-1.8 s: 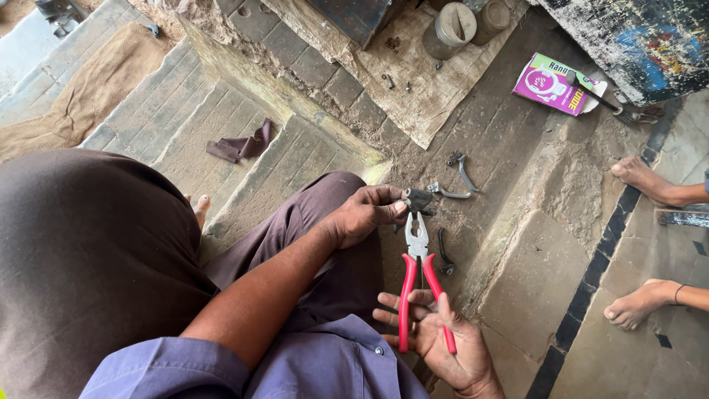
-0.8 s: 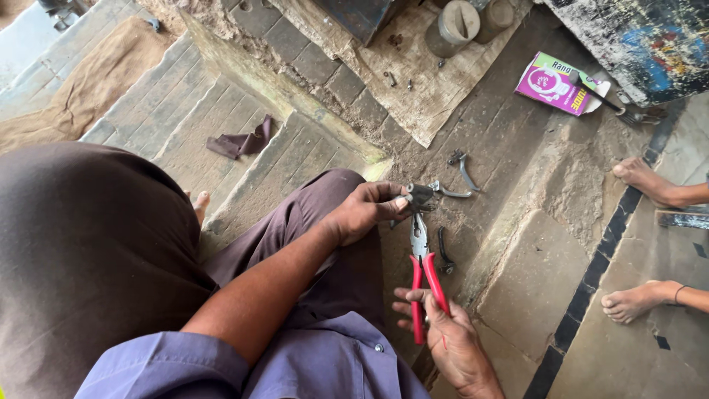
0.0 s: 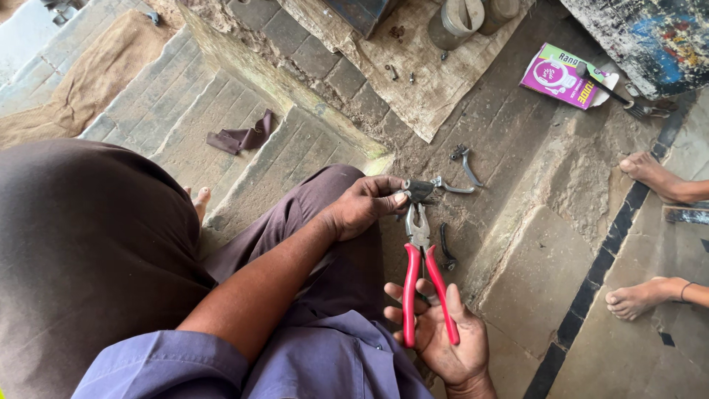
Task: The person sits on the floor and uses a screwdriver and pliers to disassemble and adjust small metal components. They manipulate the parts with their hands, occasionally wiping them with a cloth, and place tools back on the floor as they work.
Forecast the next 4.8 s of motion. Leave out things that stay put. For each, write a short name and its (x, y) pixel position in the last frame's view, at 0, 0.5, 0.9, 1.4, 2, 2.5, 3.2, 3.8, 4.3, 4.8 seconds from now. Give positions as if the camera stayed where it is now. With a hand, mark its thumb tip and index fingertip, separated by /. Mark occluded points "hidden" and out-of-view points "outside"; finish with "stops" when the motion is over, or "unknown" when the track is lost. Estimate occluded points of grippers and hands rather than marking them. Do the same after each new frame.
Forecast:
red-handled pliers: (421, 253) (423, 257) (425, 262) (419, 252) (423, 251) (430, 253) (423, 272) (400, 299) (395, 309) (396, 310)
metal brake lever assembly: (418, 192) (420, 203) (415, 186) (417, 189) (420, 194) (419, 197) (427, 226) (422, 190) (432, 202) (437, 215)
left hand: (403, 198)/(413, 192) (408, 209)/(415, 197) (401, 191)/(410, 189) (403, 195)/(412, 192) (405, 202)/(413, 192) (402, 204)/(412, 196) (411, 232)/(424, 197) (397, 192)/(414, 189) (410, 210)/(419, 190) (416, 223)/(425, 203)
right hand: (456, 286)/(415, 281) (444, 278)/(407, 260) (427, 296)/(420, 302) (449, 284)/(409, 281) (458, 280)/(425, 284) (461, 278)/(443, 297) (422, 294)/(412, 300) (398, 331)/(407, 332) (402, 319)/(419, 310) (418, 306)/(439, 286)

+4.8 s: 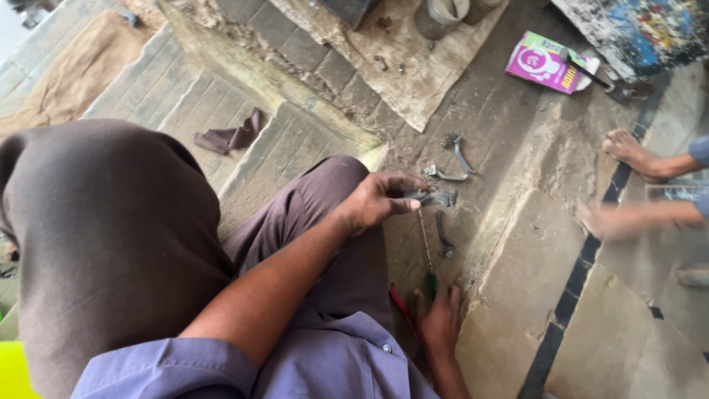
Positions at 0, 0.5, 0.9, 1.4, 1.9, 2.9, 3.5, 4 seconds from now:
red-handled pliers: (397, 297) (397, 306) (397, 311) (415, 259) (418, 251) (434, 252) stops
metal brake lever assembly: (435, 198) (426, 184) (428, 188) (425, 191) (427, 198) (414, 200) (405, 194) (409, 204)
left hand: (416, 207)/(424, 188) (404, 179)/(413, 173) (410, 183)/(417, 179) (410, 185)/(414, 181) (414, 195)/(415, 190) (414, 212)/(420, 193) (409, 177)/(414, 167) (418, 194)/(414, 198)
right hand: (417, 291)/(437, 271) (395, 309)/(396, 291) (395, 325)/(395, 317) (418, 303)/(411, 277) (421, 279)/(406, 286) (435, 286)/(419, 276) (425, 291)/(425, 274) (426, 289)/(435, 273)

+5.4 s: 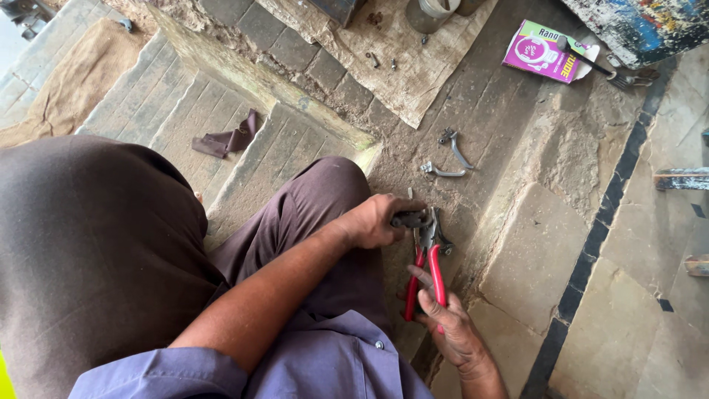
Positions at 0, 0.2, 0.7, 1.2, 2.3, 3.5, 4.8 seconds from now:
red-handled pliers: (428, 250) (426, 250) (413, 257) (416, 257) (421, 251) (422, 262) (426, 243)
metal brake lever assembly: (409, 219) (409, 208) (405, 220) (407, 223) (406, 213) (412, 205) (405, 194)
left hand: (401, 235)/(423, 205) (406, 222)/(421, 192) (402, 232)/(421, 207) (400, 232)/(425, 207) (406, 229)/(415, 200) (410, 222)/(419, 193) (409, 201)/(412, 187)
right hand: (424, 292)/(413, 269) (428, 291)/(416, 268) (411, 299)/(399, 285) (406, 282)/(406, 262) (406, 279)/(415, 257) (414, 266)/(407, 263) (436, 259)/(407, 243)

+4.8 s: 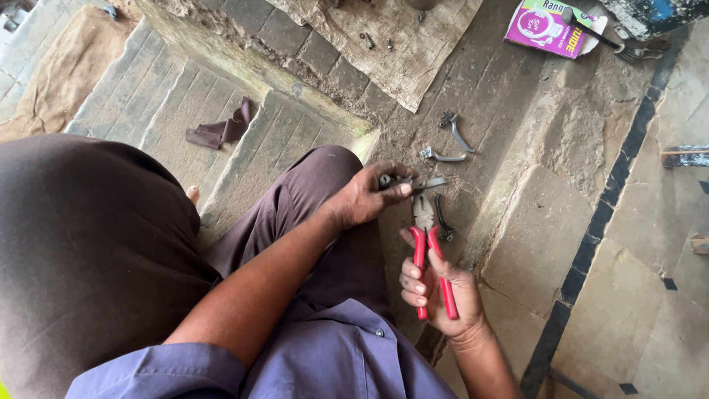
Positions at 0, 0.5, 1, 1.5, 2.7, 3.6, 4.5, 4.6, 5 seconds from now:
red-handled pliers: (425, 235) (427, 243) (422, 245) (426, 252) (415, 251) (404, 279) (399, 281) stops
metal brake lever assembly: (403, 185) (400, 189) (406, 206) (404, 193) (403, 195) (397, 168) (426, 188) stops
green-handled screwdriver: hidden hidden (420, 291) hidden hidden (423, 266) stops
left hand: (408, 192)/(411, 178) (411, 199)/(417, 176) (414, 217)/(421, 192) (422, 203)/(425, 178) (408, 202)/(420, 181) (383, 150)/(400, 147) (406, 195)/(405, 177) (411, 204)/(410, 172) (410, 201)/(420, 189)
right hand: (436, 252)/(406, 235) (417, 262)/(406, 249) (409, 265)/(410, 258) (416, 274)/(412, 261) (398, 275)/(401, 272) (394, 285)/(419, 261) (436, 213)/(432, 197) (436, 214)/(428, 198) (433, 215)/(451, 198)

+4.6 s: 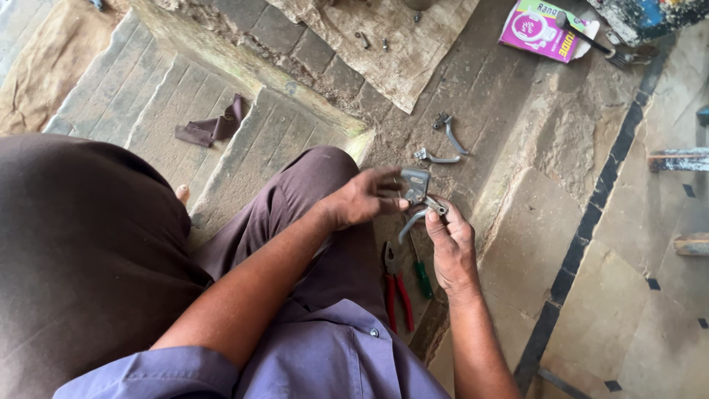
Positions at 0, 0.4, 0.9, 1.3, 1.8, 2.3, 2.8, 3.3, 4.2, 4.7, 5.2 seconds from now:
red-handled pliers: (393, 278) (393, 278) (393, 278) (393, 278) (393, 278) (393, 278) (393, 278) (393, 278) (393, 278) (389, 281) (425, 256)
metal brake lever assembly: (415, 188) (418, 185) (417, 184) (414, 190) (403, 187) (406, 193) (426, 195) (419, 180) (407, 183) (404, 172) (404, 162)
left hand: (405, 202)/(404, 169) (404, 199)/(415, 186) (400, 195)/(418, 186) (402, 204)/(415, 200) (394, 173)/(410, 179) (396, 170)/(408, 200) (425, 174)/(424, 201) (410, 163)/(421, 181) (402, 202)/(409, 200) (389, 178)/(404, 174) (379, 163)/(397, 163)
right hand: (431, 212)/(423, 196) (428, 213)/(445, 195) (427, 207)/(421, 190) (430, 204)/(427, 182) (419, 204)/(420, 177) (420, 212)/(424, 190) (437, 213)/(435, 188) (426, 205)/(450, 184) (436, 211)/(456, 193) (389, 295)/(404, 267) (432, 293)/(417, 271)

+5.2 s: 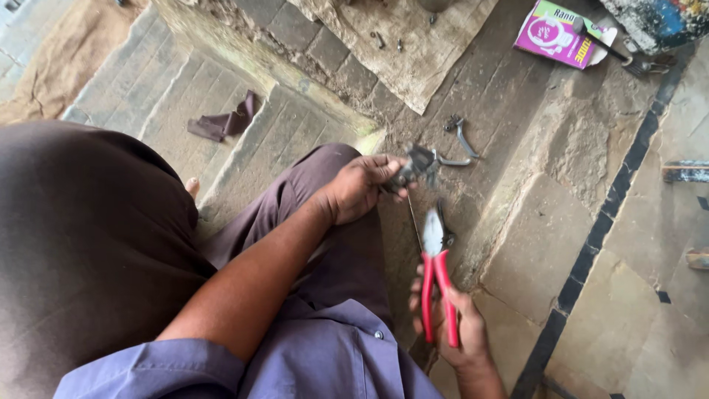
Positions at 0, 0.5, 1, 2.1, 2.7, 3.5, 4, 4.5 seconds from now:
red-handled pliers: (435, 258) (414, 241) (415, 238) (407, 265) (408, 278) (409, 295) stops
metal brake lever assembly: (418, 164) (418, 168) (420, 175) (423, 167) (431, 164) (443, 191) (411, 186) (448, 208)
left hand: (393, 164)/(411, 165) (395, 166)/(407, 168) (402, 173)/(411, 173) (409, 179)/(415, 166) (419, 168)/(423, 163) (429, 193)/(433, 188) (426, 197)/(432, 190) (435, 207)/(435, 204)
right hand: (440, 295)/(425, 274) (429, 289)/(415, 256) (455, 274)/(411, 254) (407, 280)/(417, 260) (408, 219)/(407, 196) (409, 218)/(407, 202) (414, 172)/(421, 148) (463, 227)/(462, 215)

